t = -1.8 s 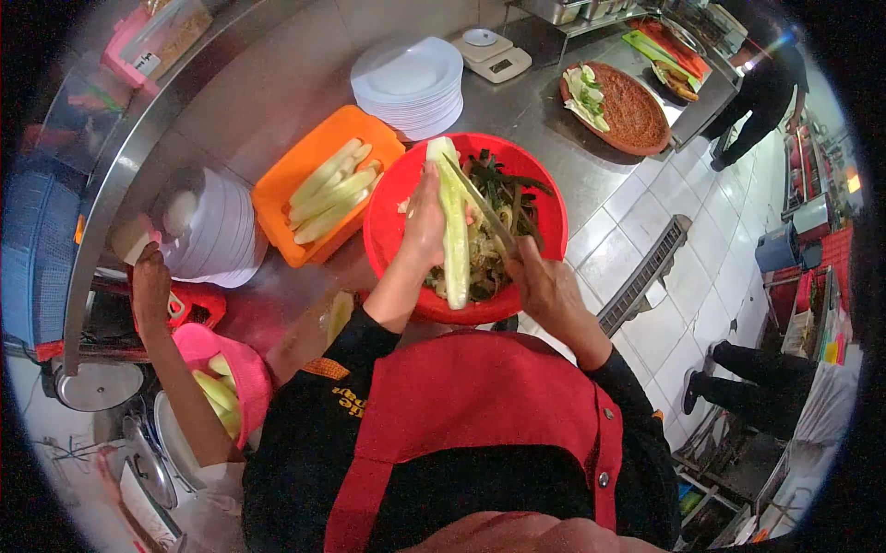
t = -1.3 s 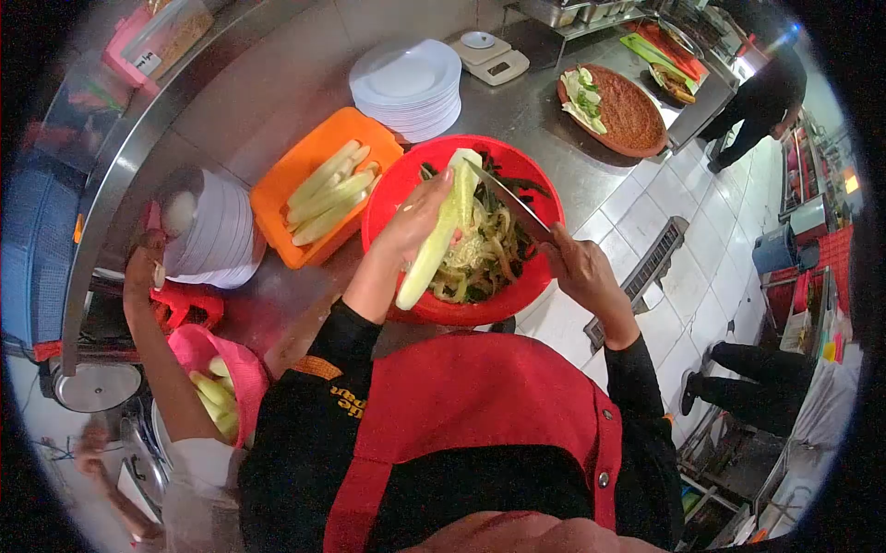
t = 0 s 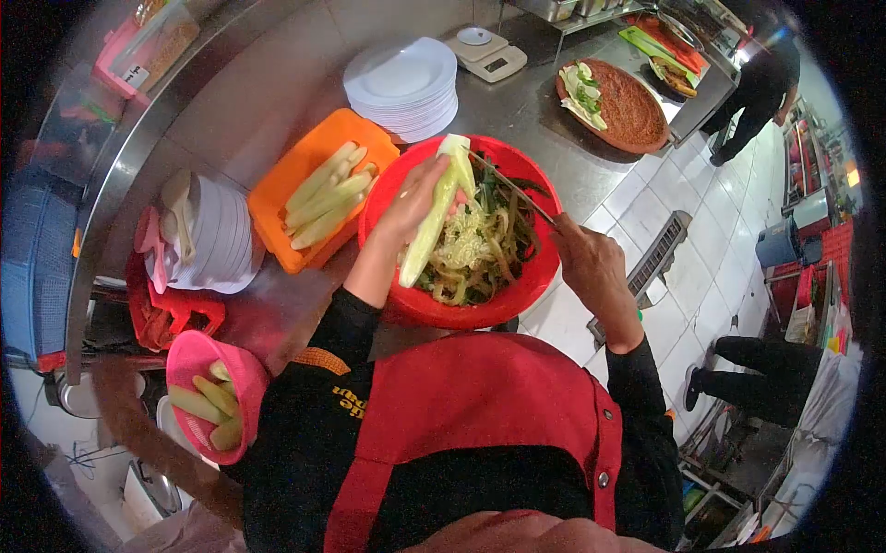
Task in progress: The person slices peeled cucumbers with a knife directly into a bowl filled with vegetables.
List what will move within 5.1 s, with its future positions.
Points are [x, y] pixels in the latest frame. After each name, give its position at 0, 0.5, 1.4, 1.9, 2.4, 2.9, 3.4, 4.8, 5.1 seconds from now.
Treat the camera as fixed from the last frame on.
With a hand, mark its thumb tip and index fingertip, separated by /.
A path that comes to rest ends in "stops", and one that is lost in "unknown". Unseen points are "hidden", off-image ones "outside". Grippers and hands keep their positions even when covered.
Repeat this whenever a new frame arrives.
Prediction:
kitchen knife with green handle: [537, 210] [529, 231] [539, 231] [523, 281] [505, 255] [472, 247] [473, 216] [450, 201] [432, 204]
peeled cucumber strip: [436, 210] [432, 220] [438, 209] [377, 198] [304, 194] hidden hidden hidden hidden
peeled cucumber piece: [326, 339] [326, 339] [326, 339] [326, 339] [326, 339] [334, 351] [304, 312] [403, 170] [374, 177]
left hand: [443, 154]/[465, 170] [455, 191]/[466, 176] [430, 143]/[466, 172] [382, 141]/[391, 154] [290, 198]/[284, 194] [351, 346]/[326, 331] [321, 292]/[317, 276] [347, 139]/[391, 121] [312, 114]/[337, 89]
right hand: [557, 241]/[559, 230] [555, 249]/[554, 238] [564, 254]/[554, 243] [539, 294]/[530, 281] [533, 274]/[530, 263] [496, 262]/[493, 248] [494, 257]/[484, 223] [481, 244]/[469, 203] [481, 248]/[467, 212]

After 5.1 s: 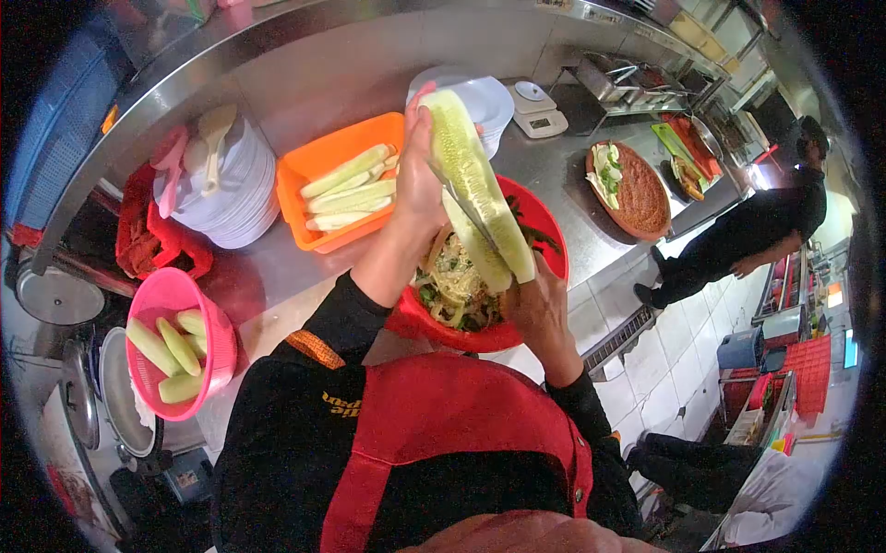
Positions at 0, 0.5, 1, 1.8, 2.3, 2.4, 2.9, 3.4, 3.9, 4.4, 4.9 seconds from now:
kitchen knife with green handle: [482, 228] [473, 217] [477, 191] [466, 179] [542, 203] [520, 224] [500, 245] [527, 238] [538, 235] [529, 247] [510, 269]
peeled cucumber piece: [479, 187] [489, 207] [511, 235] [481, 237] [389, 283] [352, 297] [317, 324] [457, 229] [465, 224] [463, 216] [467, 206]
peeled cucumber quarter: hidden hidden [492, 272] [469, 268] [401, 261] [358, 291] [329, 330] hidden hidden hidden hidden
left hand: [422, 109]/[447, 98] [441, 130]/[456, 123] [464, 155]/[483, 161] [500, 224]/[501, 193] [393, 295]/[396, 252] [358, 309]/[356, 270] [326, 295]/[315, 297] [442, 194]/[471, 205] [462, 188]/[484, 203] [464, 180]/[484, 192] [463, 169]/[480, 181]
right hand: [510, 278]/[511, 244] [494, 274]/[499, 232] [493, 233]/[497, 207] [515, 197]/[516, 187] [560, 218]/[559, 209] [544, 245]/[541, 232] [507, 283]/[508, 261] [530, 268]/[544, 222] [550, 268]/[555, 227] [545, 281]/[543, 240] [531, 297]/[527, 256]

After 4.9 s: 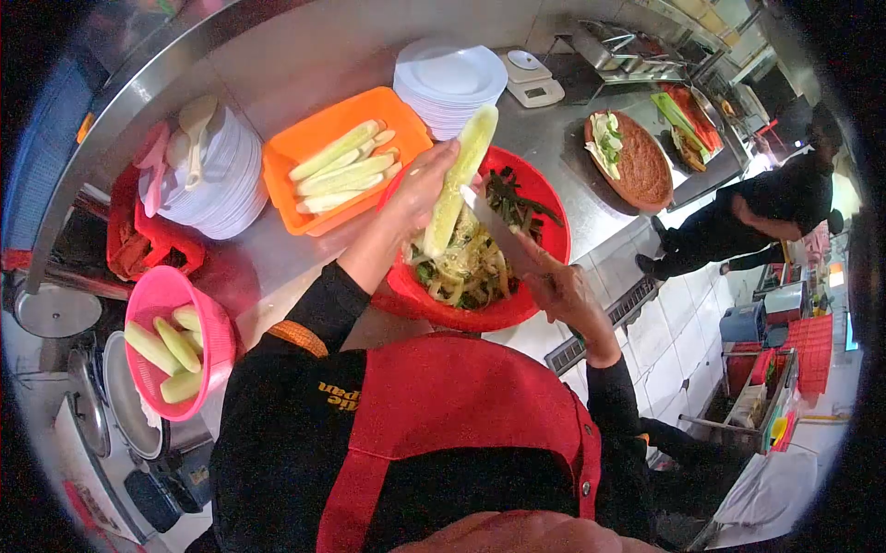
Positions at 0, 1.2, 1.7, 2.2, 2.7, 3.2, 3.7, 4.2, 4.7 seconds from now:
kitchen knife with green handle: [509, 245] [497, 284] [510, 202] [494, 209] [494, 213] [482, 226] [490, 249] [503, 267] [504, 265]
peeled cucumber piece: [461, 180] [449, 135] [472, 158] [473, 160] [471, 161] [444, 147] [431, 152] [416, 148] [426, 160]
left hand: [455, 142]/[474, 153] [432, 96]/[461, 107] [435, 116]/[481, 134] [447, 134]/[483, 146] [446, 138]/[477, 147] [404, 114]/[446, 125] [373, 110]/[422, 119] [360, 112]/[408, 122] [373, 112]/[420, 126]
right hand: [532, 275]/[527, 231] [523, 314]/[512, 276] [515, 267]/[525, 225] [505, 260]/[507, 215] [502, 262]/[506, 218] [497, 280]/[501, 240] [505, 294]/[508, 256] [523, 316]/[523, 278] [538, 314]/[531, 273]

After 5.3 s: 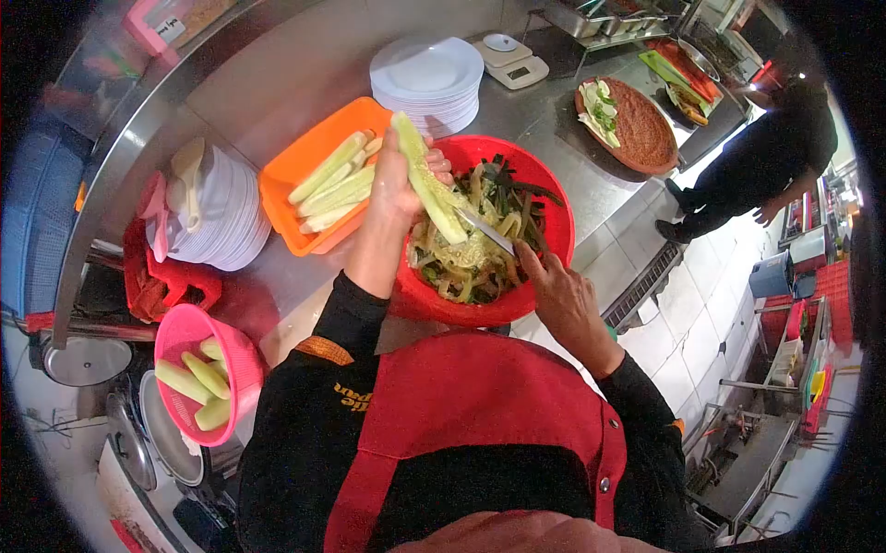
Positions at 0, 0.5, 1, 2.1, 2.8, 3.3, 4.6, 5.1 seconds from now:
kitchen knife with green handle: [501, 241] [494, 236] [486, 224] [499, 221] [489, 219] [505, 227] [500, 226] [517, 224]
peeled cucumber piece: [426, 177] [450, 184] [453, 178] [468, 206] [459, 201] [467, 209] [479, 213] [468, 202]
left hand: [390, 126]/[424, 143] [404, 137]/[450, 152] [407, 154]/[456, 159] [427, 166]/[472, 171] [402, 165]/[466, 181] [416, 153]/[469, 159] [433, 156]/[487, 186] [435, 145]/[472, 172]
right hand: [545, 285]/[523, 243] [529, 283]/[515, 240] [515, 270]/[511, 221] [522, 269]/[516, 227] [512, 269]/[507, 239] [515, 267]/[526, 250] [516, 262]/[527, 255] [523, 264]/[534, 256]

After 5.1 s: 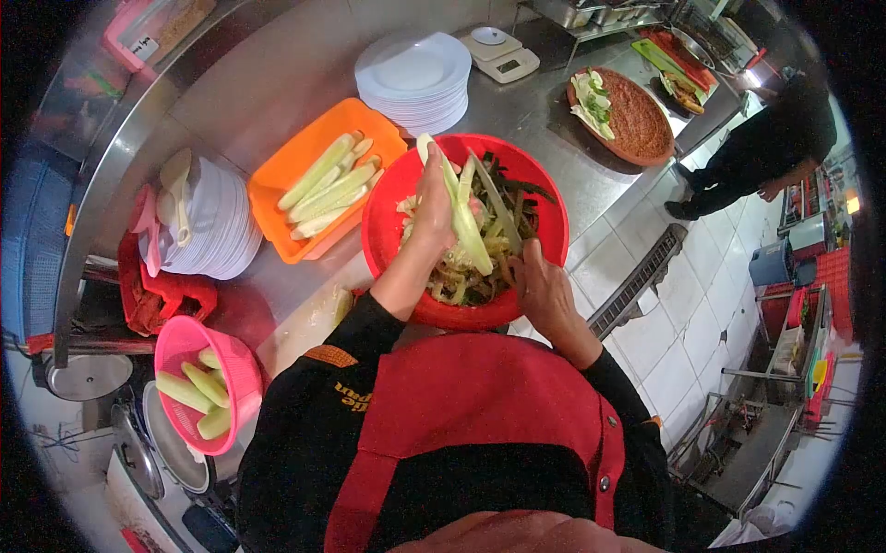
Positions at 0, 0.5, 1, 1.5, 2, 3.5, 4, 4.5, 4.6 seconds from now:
kitchen knife with green handle: [508, 225] [498, 224] [515, 225] [510, 223] [513, 225] [505, 223] [494, 213] [471, 210] [461, 212]
peeled cucumber piece: [457, 205] [455, 209] [409, 205] [325, 178] hidden hidden hidden hidden hidden
peeled cucumber quarter: [339, 308] [339, 308] [339, 308] [339, 308] [339, 308] [339, 308] [309, 350] [370, 253] [375, 241]
left hand: [420, 147]/[460, 173] [414, 150]/[458, 171] [362, 152]/[396, 152] [264, 190]/[282, 186] [439, 254]/[456, 246] [328, 340]/[315, 330] [337, 347]/[325, 327] [358, 226]/[394, 222] [351, 210]/[388, 211]
right hand: [515, 266]/[526, 257] [511, 268]/[521, 258] [522, 263]/[529, 256] [522, 268]/[529, 259] [522, 266]/[531, 256] [502, 258]/[515, 243] [506, 253]/[507, 229] [484, 256]/[481, 235] [478, 259]/[471, 230]

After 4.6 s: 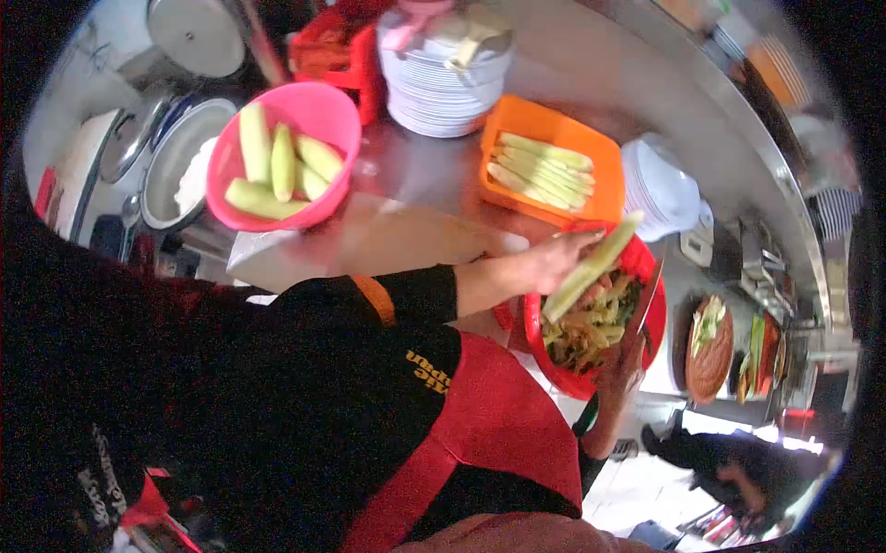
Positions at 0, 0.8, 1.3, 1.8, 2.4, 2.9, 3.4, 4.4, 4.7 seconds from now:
kitchen knife with green handle: [640, 312] [609, 322] [623, 340] [636, 344] [656, 343] [667, 336] [669, 329] [674, 327] [684, 328]
peeled cucumber quarter: [592, 267] [617, 200] [651, 227] [669, 246] [693, 275] [702, 277] [703, 272] [690, 290] [687, 304]
left hand: [601, 231]/[613, 261] [620, 168]/[636, 192] [657, 185]/[668, 217] [678, 206]/[687, 240] [695, 242]/[702, 274] [698, 252]/[705, 286] [692, 251]/[700, 285] [706, 248]/[718, 291] [703, 274]/[716, 294]
right hand: [616, 346]/[630, 327] [607, 359]/[624, 331] [616, 377]/[631, 353] [625, 385]/[644, 362] [636, 381]/[664, 362] [648, 372]/[676, 353] [658, 363]/[678, 345] [651, 366]/[684, 349] [660, 366]/[694, 349]

